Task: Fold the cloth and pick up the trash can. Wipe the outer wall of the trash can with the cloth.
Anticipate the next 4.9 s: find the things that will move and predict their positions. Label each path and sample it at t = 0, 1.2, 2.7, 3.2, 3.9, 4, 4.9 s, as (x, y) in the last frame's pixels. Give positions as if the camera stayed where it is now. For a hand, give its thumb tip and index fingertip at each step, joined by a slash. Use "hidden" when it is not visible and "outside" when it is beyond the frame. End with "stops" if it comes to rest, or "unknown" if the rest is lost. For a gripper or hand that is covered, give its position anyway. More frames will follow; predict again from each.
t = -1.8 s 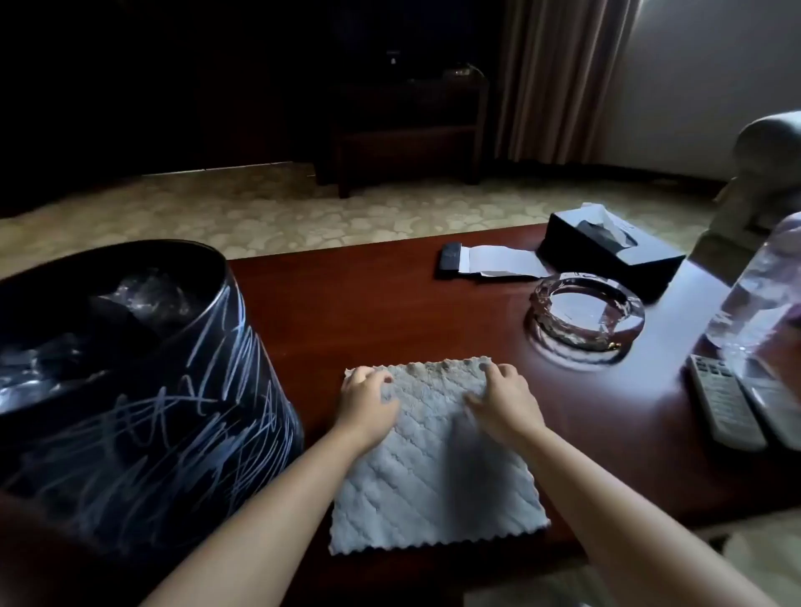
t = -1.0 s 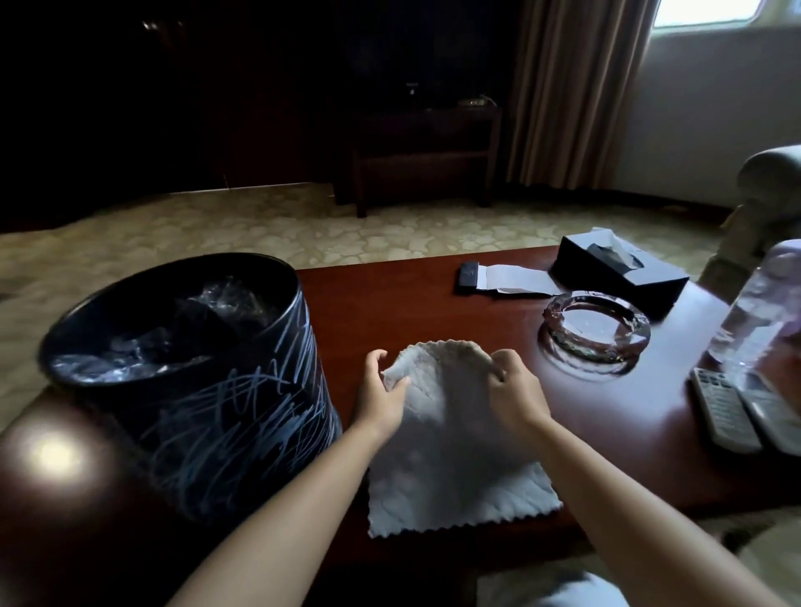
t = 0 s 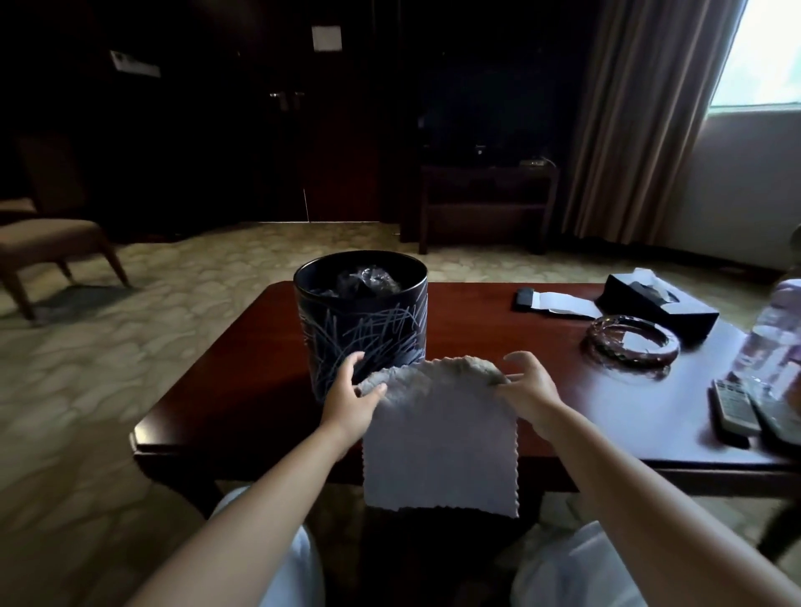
grey and pink cloth: (441, 436) (428, 429) (469, 410) (450, 413) (452, 413) (455, 410) (426, 353)
left hand: (383, 382)/(365, 350) (364, 410)/(370, 410) (370, 307)/(369, 304) (381, 289)/(372, 302) (394, 288)/(380, 309) (393, 287)/(366, 317) (389, 286)/(381, 299)
right hand: (492, 391)/(498, 363) (485, 384)/(491, 395) (478, 345)/(475, 335) (474, 358)/(471, 351) (492, 351)/(487, 353) (501, 345)/(498, 352) (372, 332)/(409, 301)

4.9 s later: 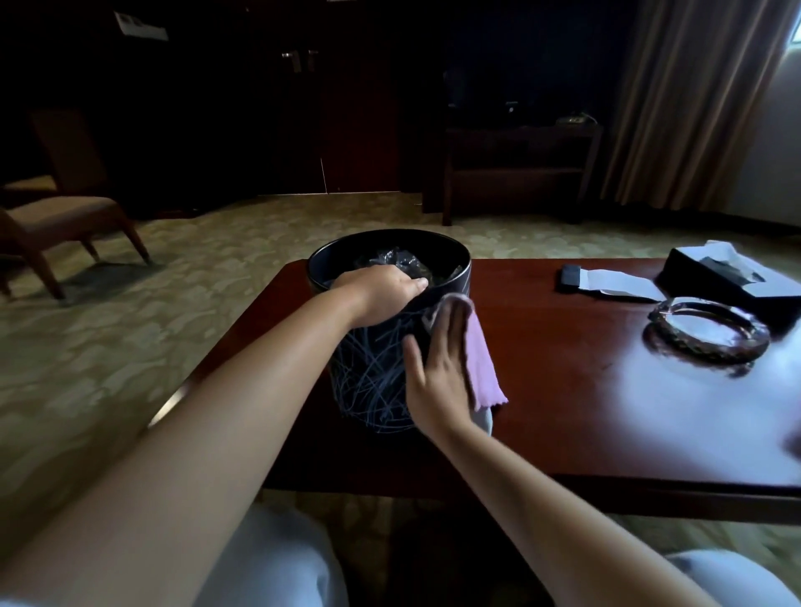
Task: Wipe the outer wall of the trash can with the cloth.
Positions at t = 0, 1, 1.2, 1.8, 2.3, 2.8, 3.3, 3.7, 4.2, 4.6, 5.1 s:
grey and pink cloth: (473, 360) (475, 338) (476, 357) (470, 394) (478, 420) (482, 419) stops
left hand: (425, 275)/(414, 289) (421, 277)/(419, 281) (419, 269)/(414, 285) (430, 268)/(420, 289) (432, 273)/(416, 300) (433, 275)/(416, 293) (435, 283)/(409, 307) (435, 282)/(398, 301) (431, 277)/(412, 300) (436, 271)/(393, 302) (418, 260)/(403, 299)
right hand: (405, 333)/(451, 294) (403, 329)/(446, 281) (390, 380)/(433, 325) (399, 407)/(435, 360) (404, 435)/(435, 402) (407, 447)/(442, 408) (407, 448)/(446, 404) (416, 443)/(449, 403) (410, 448)/(445, 406) (404, 447)/(437, 404) (406, 460)/(439, 412)

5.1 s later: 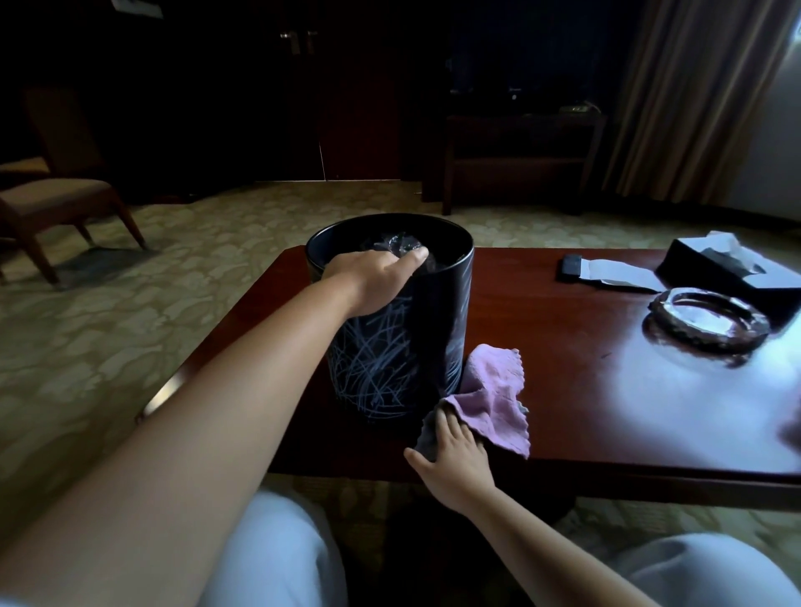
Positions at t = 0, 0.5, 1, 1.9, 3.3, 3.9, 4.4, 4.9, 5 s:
grey and pink cloth: (484, 400) (487, 401) (492, 402) (495, 401) (498, 403) (490, 384) (488, 354) (489, 373) (488, 328)
left hand: (422, 242)/(405, 283) (451, 244)/(434, 285) (456, 249)/(423, 283) (453, 254)/(417, 285) (460, 256)/(423, 288) (459, 253)/(420, 286) (455, 246)/(426, 291) (450, 239)/(436, 276) (451, 240)/(438, 278)
right hand: (406, 444)/(439, 398) (410, 450)/(438, 402) (408, 439)/(446, 404) (403, 444)/(441, 409) (408, 424)/(444, 384) (404, 383)/(449, 341) (414, 352)/(460, 306) (410, 386)/(453, 335) (419, 328)/(465, 278)

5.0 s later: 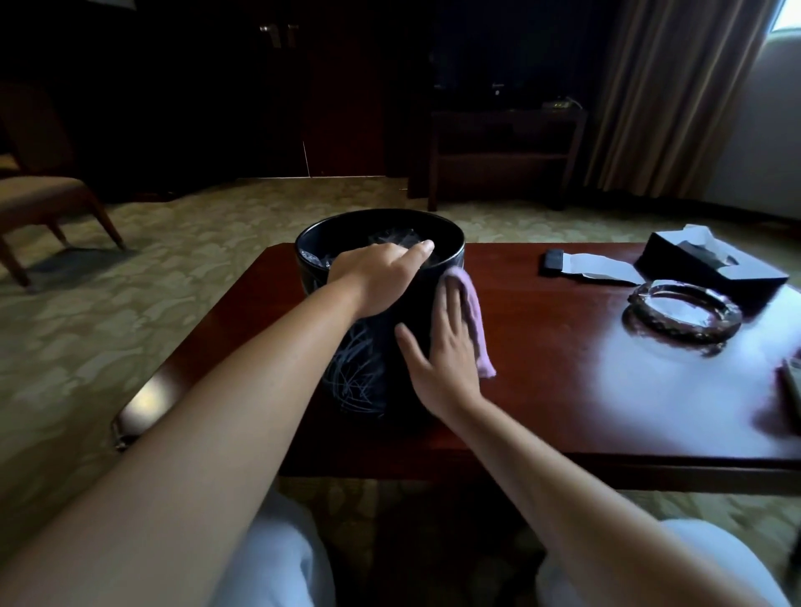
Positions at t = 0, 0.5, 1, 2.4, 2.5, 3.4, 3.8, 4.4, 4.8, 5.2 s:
grey and pink cloth: (468, 323) (477, 389) (483, 388) (484, 378) (481, 372) (483, 382) (493, 392) (491, 406) (515, 383) (509, 383)
black trash can: (382, 314) (383, 314) (382, 315) (383, 315) (383, 314) (383, 315) (396, 316) stops
left hand: (430, 235)/(418, 274) (427, 238)/(422, 262) (429, 241)/(403, 286) (438, 252)/(401, 285) (438, 253)/(401, 285) (450, 235)/(429, 258) (464, 249)/(429, 290) (445, 259)/(414, 288) (443, 257)/(412, 281) (442, 257)/(410, 281)
right hand: (399, 324)/(445, 274) (396, 399)/(434, 355) (411, 426)/(433, 388) (438, 370)/(439, 357) (433, 360)/(442, 341) (430, 425)/(439, 389) (431, 421)/(447, 387) (415, 443)/(445, 403) (460, 410)/(456, 378) (468, 413)/(457, 392)

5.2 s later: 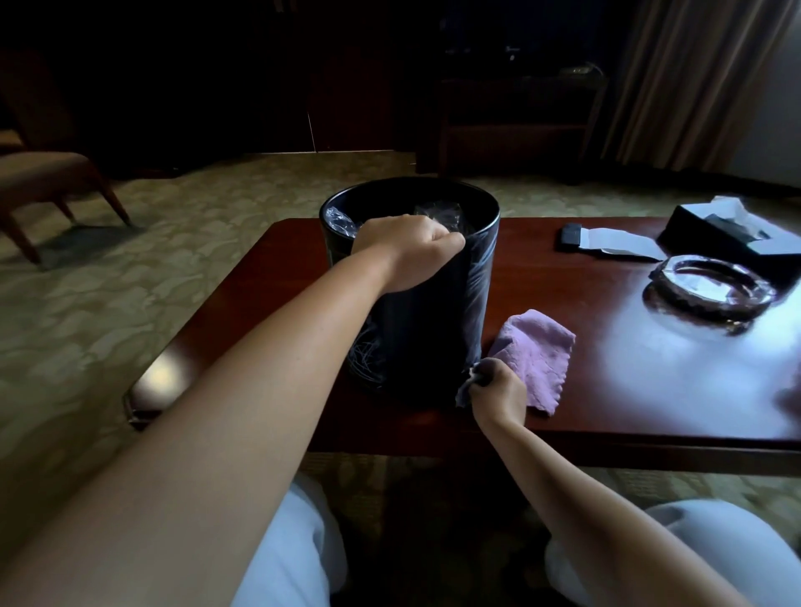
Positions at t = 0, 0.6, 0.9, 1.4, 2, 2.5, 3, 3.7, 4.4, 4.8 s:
grey and pink cloth: (526, 360) (482, 318) (511, 384) (474, 300) (470, 373) (483, 377) (490, 359) (495, 357) (548, 365) (514, 361)
left hand: (460, 226)/(425, 251) (451, 225)/(423, 255) (449, 232)/(424, 258) (450, 232)/(423, 260) (450, 233)/(423, 258) (451, 236)/(423, 257) (458, 226)/(427, 257) (480, 208)/(448, 249) (467, 216)/(426, 253) (468, 215)/(426, 253)
right hand: (482, 390)/(471, 370) (483, 252)/(482, 241) (467, 363)/(466, 361) (492, 202)/(497, 214) (492, 302)/(491, 311) (489, 323)/(486, 335) (462, 380)/(467, 378) (465, 385)/(468, 377) (499, 364)/(508, 356) (474, 383)/(471, 372)

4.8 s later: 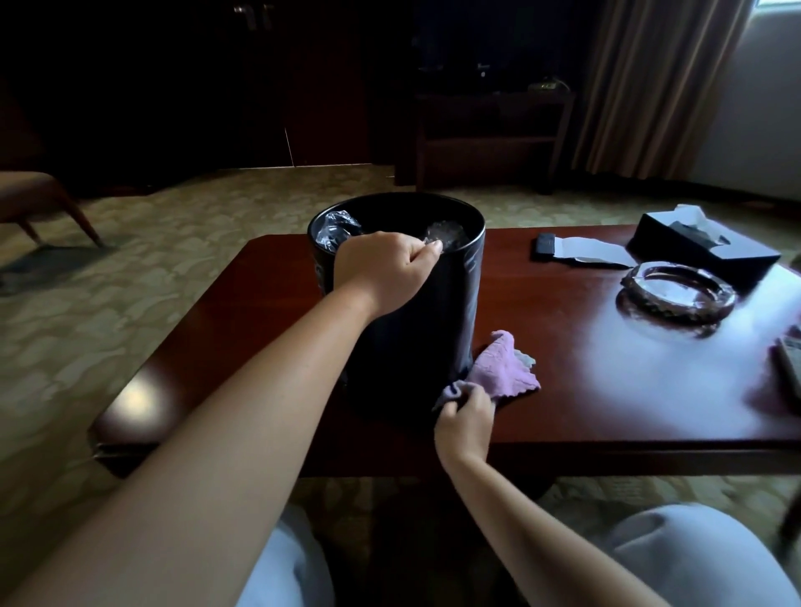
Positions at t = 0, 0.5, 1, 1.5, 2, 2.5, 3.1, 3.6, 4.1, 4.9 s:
grey and pink cloth: (493, 374) (509, 390) (520, 376) (517, 382) (529, 366) (525, 370) (512, 362) (486, 343) (491, 340) (494, 335)
right hand: (454, 399)/(451, 387) (435, 407)/(456, 380) (450, 406)/(463, 376) (444, 422)/(458, 383) (462, 398)/(471, 365) (464, 395)/(470, 367) (450, 293)/(465, 294) (440, 326)/(469, 312) (447, 312)/(465, 297) (418, 323)/(454, 281)

